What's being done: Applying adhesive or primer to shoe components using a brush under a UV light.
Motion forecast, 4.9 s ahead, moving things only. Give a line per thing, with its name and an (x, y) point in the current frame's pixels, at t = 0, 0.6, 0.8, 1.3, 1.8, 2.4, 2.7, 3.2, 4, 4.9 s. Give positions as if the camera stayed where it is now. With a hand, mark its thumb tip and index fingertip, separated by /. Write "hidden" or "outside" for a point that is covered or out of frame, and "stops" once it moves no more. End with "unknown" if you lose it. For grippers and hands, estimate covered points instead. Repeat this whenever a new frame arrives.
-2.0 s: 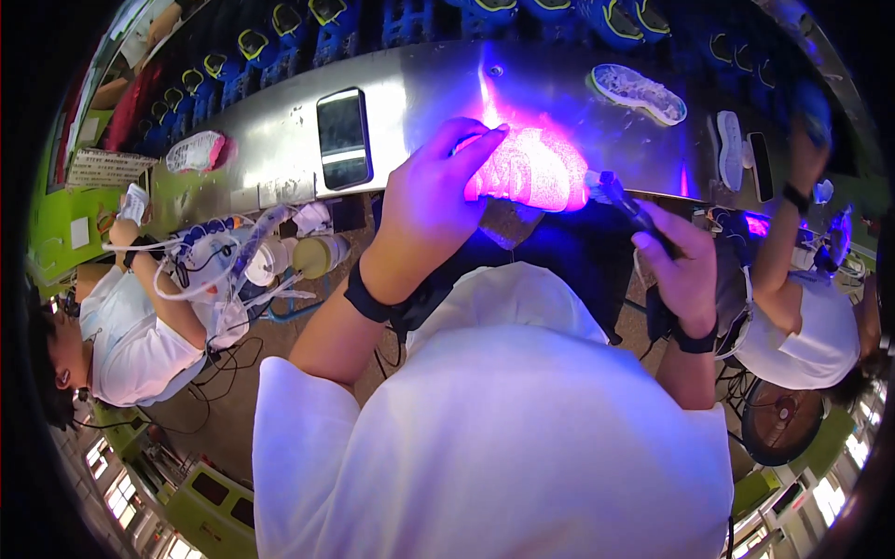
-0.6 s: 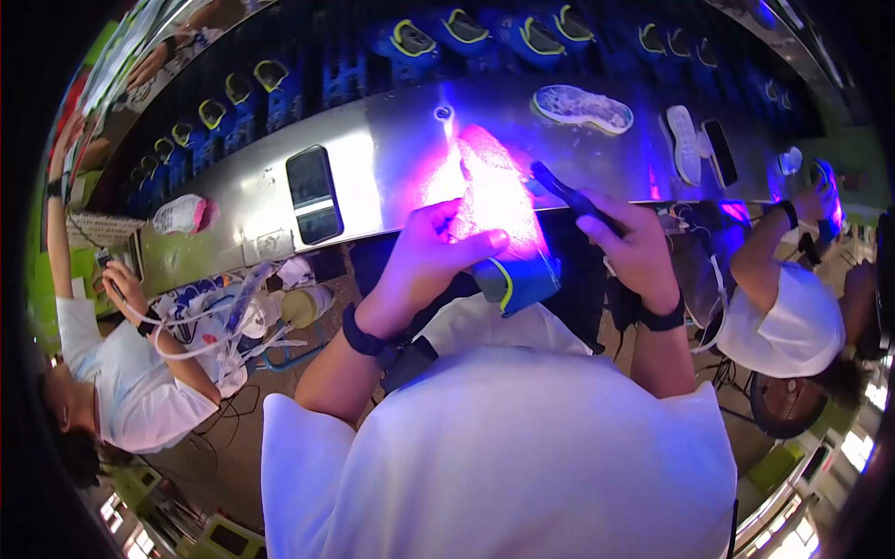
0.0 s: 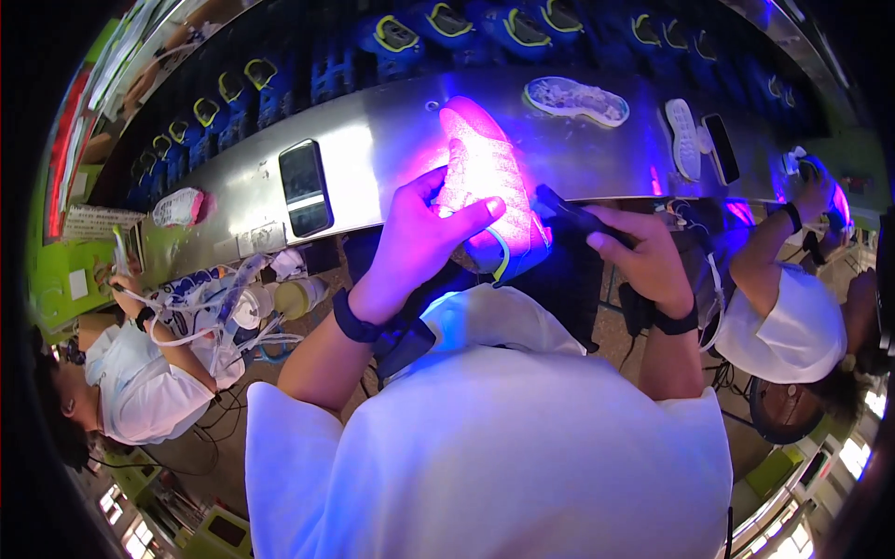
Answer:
black-handled brush: (580, 218) (602, 223) (596, 223) (543, 191) (531, 180) (573, 201) (583, 157) (615, 157) stops
blue shoe with lime collar: (489, 193) (493, 190) (467, 189) (409, 196) (428, 205) (459, 195) (349, 80) (306, 77) (256, 78) (256, 78)
blue shoe with lime collar: (392, 39) (392, 39) (392, 39) (392, 39) (392, 39) (392, 39) (392, 39) (392, 39) (329, 40) (308, 51)
blue shoe with lime collar: (445, 24) (445, 24) (445, 24) (445, 24) (445, 24) (445, 24) (445, 24) (445, 24) (445, 24) (435, 140)
left hand: (497, 207)/(488, 176) (496, 181)/(491, 165) (465, 172)/(476, 174) (382, 171)/(413, 183) (398, 191)/(441, 201) (441, 196)/(490, 202) (344, 74)/(335, 78) (289, 46)/(271, 52) (379, 39)/(346, 4) (444, 164)/(422, 116)
right hand: (593, 244)/(583, 212) (614, 249)/(603, 213) (607, 249)/(598, 216) (561, 226)/(555, 187) (560, 209)/(547, 169) (572, 220)/(567, 184) (590, 192)/(591, 157) (620, 197)/(624, 164) (618, 194)/(621, 162) (618, 189)/(618, 159)

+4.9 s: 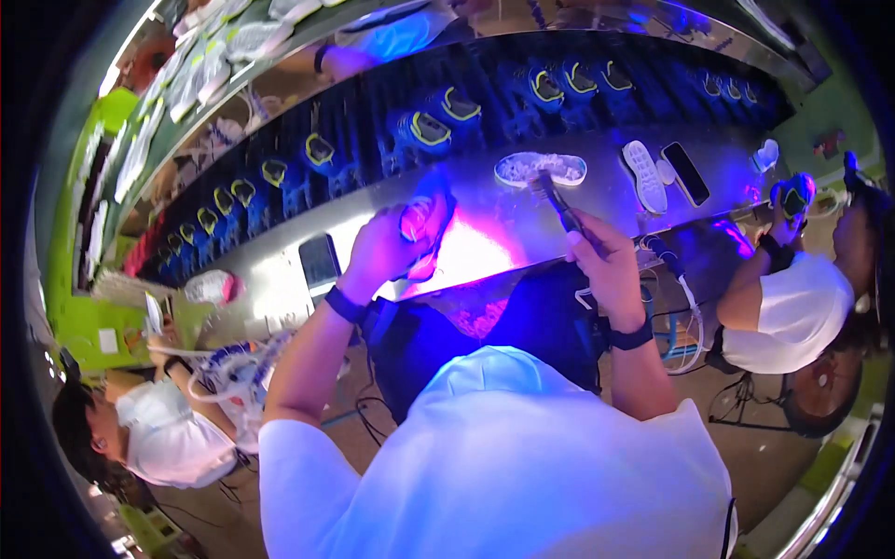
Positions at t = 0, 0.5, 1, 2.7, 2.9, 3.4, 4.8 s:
black-handled brush: (565, 212) (524, 235) (542, 278) (532, 260) (537, 250) (525, 241) (540, 270)
blue shoe with lime collar: (424, 228) (465, 303) (460, 281) (437, 271) (443, 269) (459, 270) (449, 275)
left hand: (434, 246)/(412, 209) (451, 309)/(453, 291) (441, 295)/(460, 277) (429, 301)/(421, 251) (443, 305)/(433, 253) (472, 309)/(464, 263) (426, 258)/(449, 265)
right hand: (571, 239)/(569, 213) (538, 260)/(532, 228) (556, 295)/(541, 269) (547, 281)/(536, 253) (548, 274)/(540, 247) (539, 260)/(530, 237) (562, 289)/(547, 258)

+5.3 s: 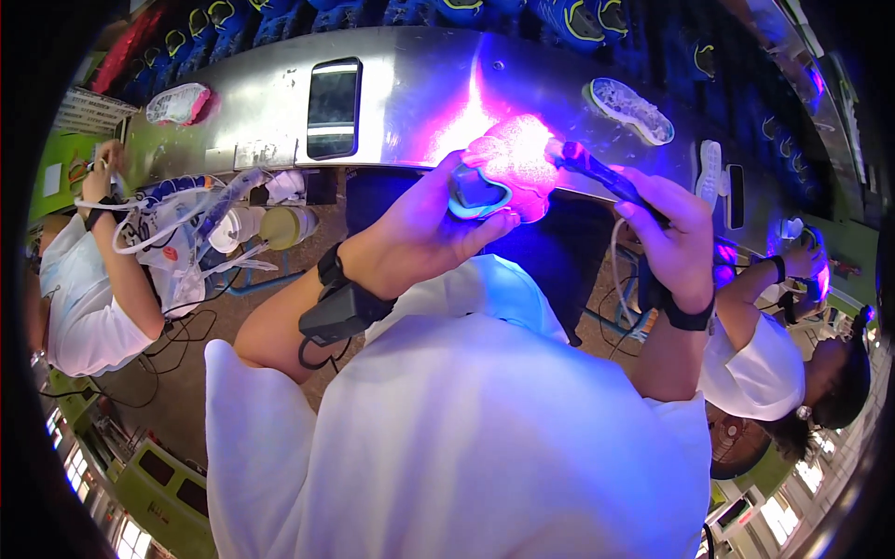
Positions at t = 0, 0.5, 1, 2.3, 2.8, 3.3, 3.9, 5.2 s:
black-handled brush: (604, 176) (592, 196) (623, 175) (658, 176) (656, 175) (659, 180) (677, 189) (618, 217)
blue shoe with lime collar: (503, 170) (475, 165) outside outside stops
blue shoe with lime collar: outside outside outside outside outside (448, 4) (561, 166) (546, 179)
left hand: (470, 147)/(508, 180) (469, 146)/(504, 161) outside outside outside (464, 13)/outside (532, 190)/(576, 155) (517, 176)/(559, 163)
right hand: (621, 209)/(621, 170) (586, 214)/(590, 180) (622, 210)/(626, 179) (654, 208)/(661, 185) (651, 211)/(658, 186) (651, 213)/(659, 190) (666, 222)/(674, 199) (625, 244)/(621, 207)

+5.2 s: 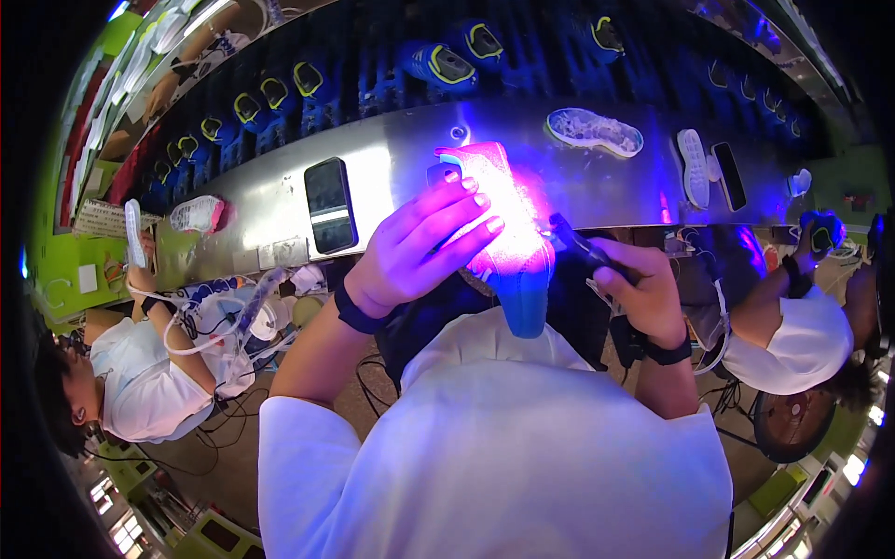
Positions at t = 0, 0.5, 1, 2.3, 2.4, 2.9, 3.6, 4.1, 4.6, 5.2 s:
black-handled brush: (585, 247) (609, 239) (584, 246) (595, 201) (592, 200) (569, 243) (601, 250) (580, 216) (566, 213) (590, 199)
blue shoe with lime collar: (503, 235) (530, 220) (502, 216) (525, 221) (521, 219) (483, 223) (501, 206) (481, 226) (462, 226) (358, 114)
left hand: (474, 241)/(500, 222) (493, 227)/(530, 198) (462, 236)/(489, 186) (526, 274)/(520, 210) (524, 267)/(525, 215) (491, 239)/(497, 221) (494, 193)/(498, 195) (453, 204)/(483, 204) (442, 224)/(488, 245) (378, 95)/(351, 97)
right hand: (596, 271)/(587, 237) (617, 265)/(611, 232) (594, 272)/(583, 241) (606, 223)/(597, 196) (602, 226)/(593, 199) (574, 264)/(571, 228) (610, 277)/(604, 247) (607, 243)/(594, 205) (578, 234)/(565, 199) (600, 225)/(599, 194)

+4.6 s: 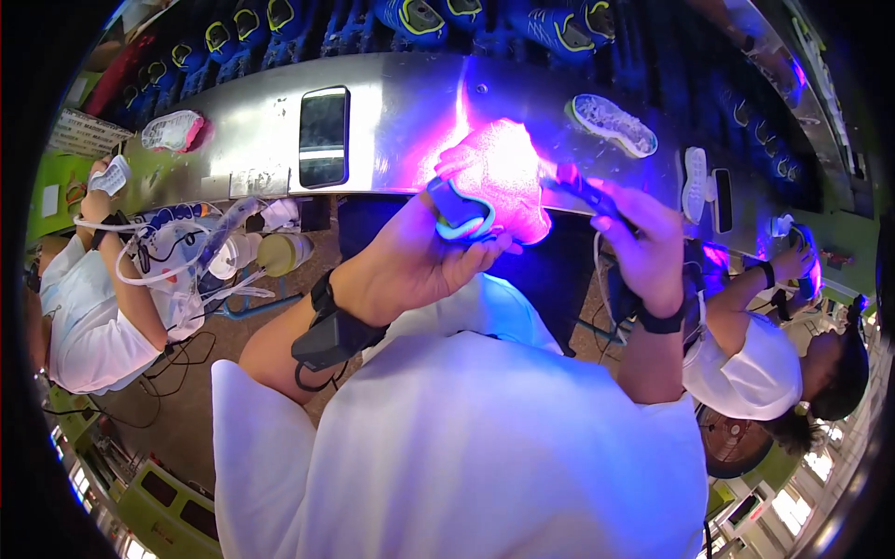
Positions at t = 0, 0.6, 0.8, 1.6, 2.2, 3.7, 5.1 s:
black-handled brush: (593, 197) (607, 188) (650, 190) (621, 154) (640, 190) (616, 224) (606, 230)
blue shoe with lime collar: (492, 184) (381, 32) (298, 0) (281, 14) stops
blue shoe with lime collar: (411, 17) (411, 17) (411, 17) (374, 0) (340, 3) stops
blue shoe with lime collar: (503, 4) (503, 4) (503, 4) (503, 4) outside (576, 239) (520, 187)
left hand: (459, 178)/(509, 211) (413, 27)/(377, 24) outside (416, 32)/outside outside (532, 240)/(570, 246) (465, 196)/(502, 147)
right hand: (599, 221)/(596, 183) (611, 215)/(616, 186) (642, 222)/(643, 202) (619, 184)/(624, 166) (637, 221)/(648, 196) (620, 259)/(620, 220) (609, 261)/(614, 225)

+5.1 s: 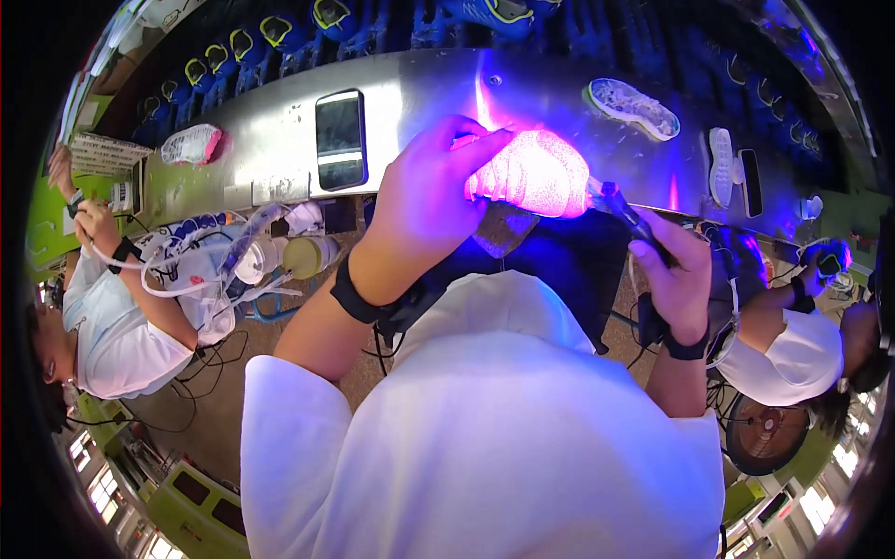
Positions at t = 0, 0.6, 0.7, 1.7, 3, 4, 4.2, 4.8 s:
black-handled brush: (629, 217) (637, 181) (637, 180) (611, 216) (615, 174) (637, 180) (672, 180) (641, 143)
blue shoe with lime collar: (529, 173) (560, 183) (561, 184) (529, 166) (502, 182) (411, 15) (337, 2) (326, 7)
blue shoe with lime collar: (496, 11) (496, 11) (496, 11) (496, 11) (496, 11) (496, 11) (496, 11) outside
left hand: (478, 187)/(511, 135) (545, 245)/(544, 166) (549, 247)/(546, 170) (521, 175)/(518, 156) (476, 152)/(533, 191) (419, 5)/(413, 19) outside (458, 25)/outside
right hand: (634, 249)/(636, 210) (641, 207)/(640, 174) (643, 207)/(642, 172) (622, 243)/(617, 203) (630, 206)/(628, 165) (637, 211)/(641, 180) (666, 215)/(667, 188) (644, 175)/(646, 155)

